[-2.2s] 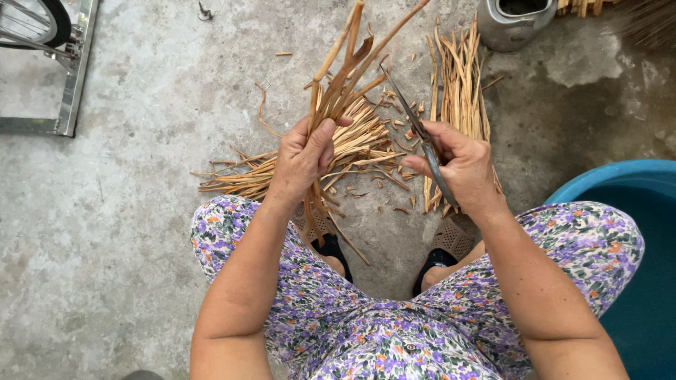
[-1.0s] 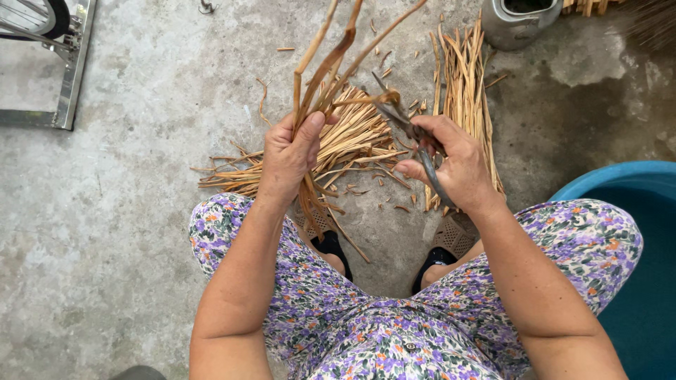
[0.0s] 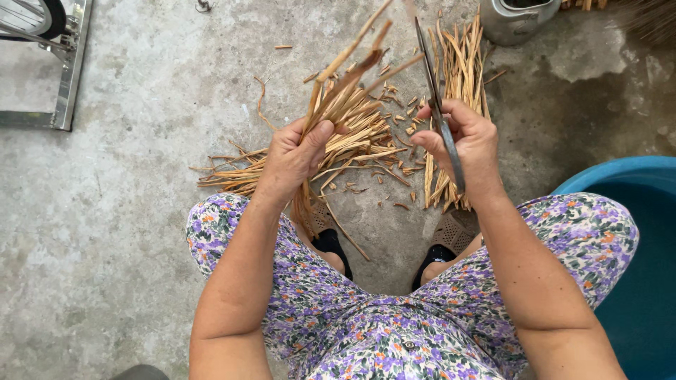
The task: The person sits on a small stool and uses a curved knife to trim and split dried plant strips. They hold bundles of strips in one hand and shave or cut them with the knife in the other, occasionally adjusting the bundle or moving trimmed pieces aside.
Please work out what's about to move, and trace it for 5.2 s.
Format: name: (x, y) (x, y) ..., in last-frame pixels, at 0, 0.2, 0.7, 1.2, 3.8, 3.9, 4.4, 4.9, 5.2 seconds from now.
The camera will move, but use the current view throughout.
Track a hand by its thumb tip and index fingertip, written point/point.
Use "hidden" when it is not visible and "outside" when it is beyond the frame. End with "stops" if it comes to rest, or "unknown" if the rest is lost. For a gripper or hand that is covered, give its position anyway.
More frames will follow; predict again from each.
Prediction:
metal scissors: (438, 108) (419, 134) (419, 127) (425, 118) hidden (523, 179) (473, 150) (466, 147) (455, 139)
left hand: (328, 124)/(343, 130) (325, 122)/(340, 126) (324, 122)/(346, 126) (334, 135)/(338, 156) (285, 125)/(275, 128) (301, 141)/(298, 140) (329, 157)/(320, 145) (329, 146)/(320, 130) (322, 134)/(319, 123)
right hand: (412, 138)/(422, 114) (398, 161)/(410, 125) (399, 158)/(409, 129) (405, 147)/(413, 122) (468, 180)/(477, 163) (482, 179)/(491, 159) (467, 177)/(477, 149) (472, 176)/(471, 144) (452, 174)/(465, 139)

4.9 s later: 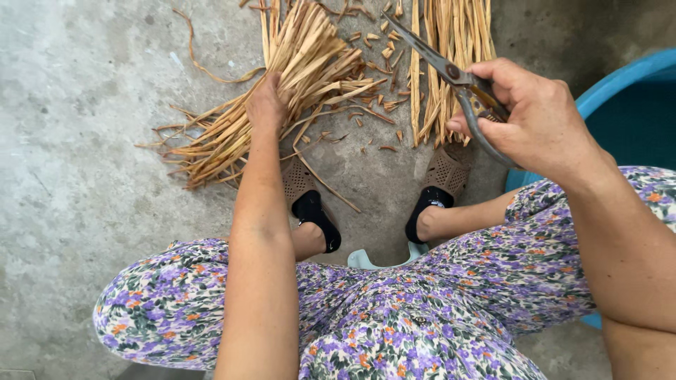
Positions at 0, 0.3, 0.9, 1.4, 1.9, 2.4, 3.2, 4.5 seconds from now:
metal scissors: (459, 80) (446, 75) outside (412, 43) outside outside outside (364, 68)
small bundle of dried plant strips: (277, 97) (275, 89) (226, 25) (368, 102) (369, 115) (350, 111) (337, 102) (296, 86)
left hand: (295, 89)/(280, 70) (283, 77)/(276, 63) (244, 4)/(246, 8) (393, 115)/outside (375, 90)/(391, 64) (359, 78)/(370, 56) (352, 81)/(357, 59) (322, 66)/(308, 42)
right hand: (469, 117)/(466, 75) (445, 123)/(458, 71) (441, 20)/outside (351, 84)/outside (399, 27)/outside (396, 35)/outside (399, 33)/outside (335, 143)/(335, 65)

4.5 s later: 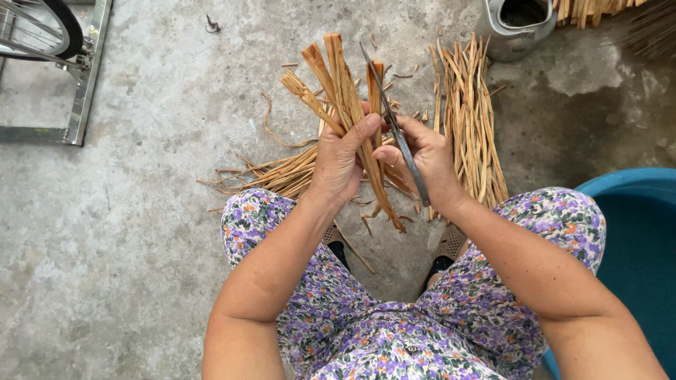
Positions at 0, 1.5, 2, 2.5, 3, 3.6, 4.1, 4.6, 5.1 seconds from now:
metal scissors: (394, 122) (426, 102) (440, 89) (385, 128) (383, 130) (426, 113) (437, 96) (426, 103) (384, 127)
small bundle of dried plant strips: (357, 129) (365, 151) (359, 148) (341, 141) (340, 142) (356, 144) (358, 148) (352, 143) (343, 137)
left hand: (373, 120)/(367, 110) (375, 137)/(388, 131) (378, 141)/(382, 134) (355, 127)/(354, 121) (356, 125)/(354, 123) (371, 125)/(381, 132) (379, 141)/(372, 132) (375, 136)/(375, 122) (366, 128)/(360, 117)
right hand: (375, 153)/(379, 122) (389, 133)/(408, 100) (400, 123)/(414, 93) (363, 162)/(380, 120) (361, 161)/(379, 123) (389, 135)/(404, 107) (396, 127)/(410, 99) (391, 133)/(403, 96) (361, 161)/(377, 116)

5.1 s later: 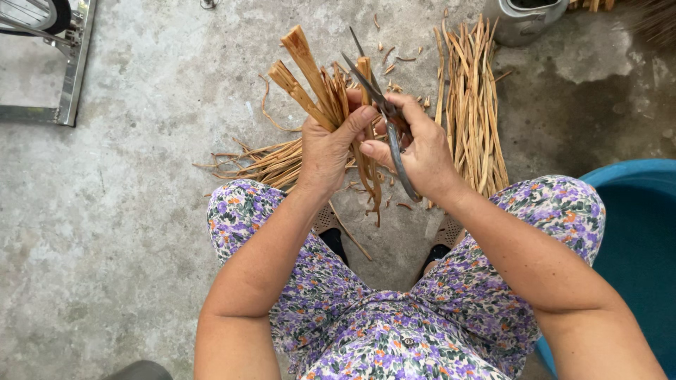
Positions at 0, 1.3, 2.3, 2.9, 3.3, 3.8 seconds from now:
metal scissors: (387, 111) (433, 76) (416, 77) (385, 106) (386, 110) (425, 87)
small bundle of dried plant strips: (343, 120) (380, 135) (350, 128) (335, 125) (337, 127) (355, 131)
left hand: (367, 112)/(361, 99) (398, 136)/(402, 107) (372, 113)/(370, 108) (355, 101)/(351, 97) (358, 102)/(354, 100) (373, 107)/(369, 100)
right hand: (361, 147)/(380, 99) (391, 100)/(416, 75) (388, 113)/(401, 75) (363, 141)/(384, 99) (364, 140)/(372, 114) (388, 116)/(402, 87)

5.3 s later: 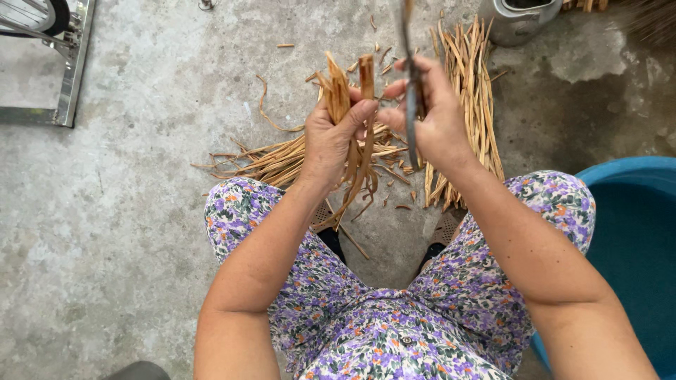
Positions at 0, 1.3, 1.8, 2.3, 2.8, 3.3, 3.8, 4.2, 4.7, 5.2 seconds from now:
metal scissors: (411, 79) (378, 108) (378, 122) (427, 73) (361, 186) (350, 213) (410, 126) (410, 126) (423, 126) (434, 117)
small bundle of dried plant strips: (351, 132) (345, 127) (355, 144) (410, 125) (326, 129) (300, 124) (290, 114) (301, 122) (316, 131) (315, 132)
left hand: (368, 104)/(364, 99) (354, 97)/(354, 92) (365, 142)/(368, 129) (349, 156)/(377, 100) (315, 79)/(320, 61) (290, 70)/(308, 57) (303, 109)/(311, 115) (314, 118)/(321, 121) (328, 133)/(335, 128) (330, 135)/(340, 127)
right hand: (379, 116)/(401, 71) (358, 133)/(370, 106) (376, 98)/(362, 141) (397, 114)/(403, 90) (358, 200)/(358, 177) (366, 226)/(353, 199) (398, 154)/(395, 127) (395, 157)/(398, 135) (404, 156)/(414, 119) (414, 144)/(417, 119)

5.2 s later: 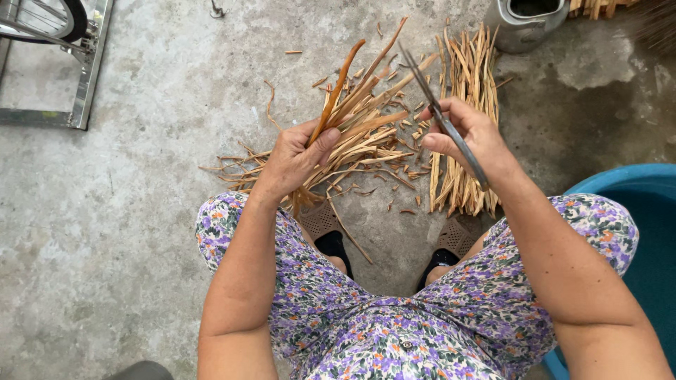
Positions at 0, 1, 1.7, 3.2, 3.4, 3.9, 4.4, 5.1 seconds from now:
metal scissors: (440, 116) (417, 134) (441, 102) (486, 134) (484, 144) (489, 143) (491, 130) (495, 99)
small bundle of dried plant strips: (323, 131) (336, 144) (303, 127) (473, 143) (470, 150) hidden hidden hidden
left hand: (337, 133)/(347, 126) (358, 141)/(358, 141) (310, 121)/(327, 116) (349, 36)/(348, 42) (333, 53)/(330, 52) (224, 142)/(229, 140) (288, 211)/(290, 206) (326, 140)/(321, 132)
right hand: (421, 142)/(424, 118) (400, 157)/(404, 134) (426, 119)/(422, 108) (468, 138)/(486, 134) (471, 149)/(488, 147) (482, 132)/(507, 127) (507, 111)/(522, 101) (474, 117)/(481, 106)

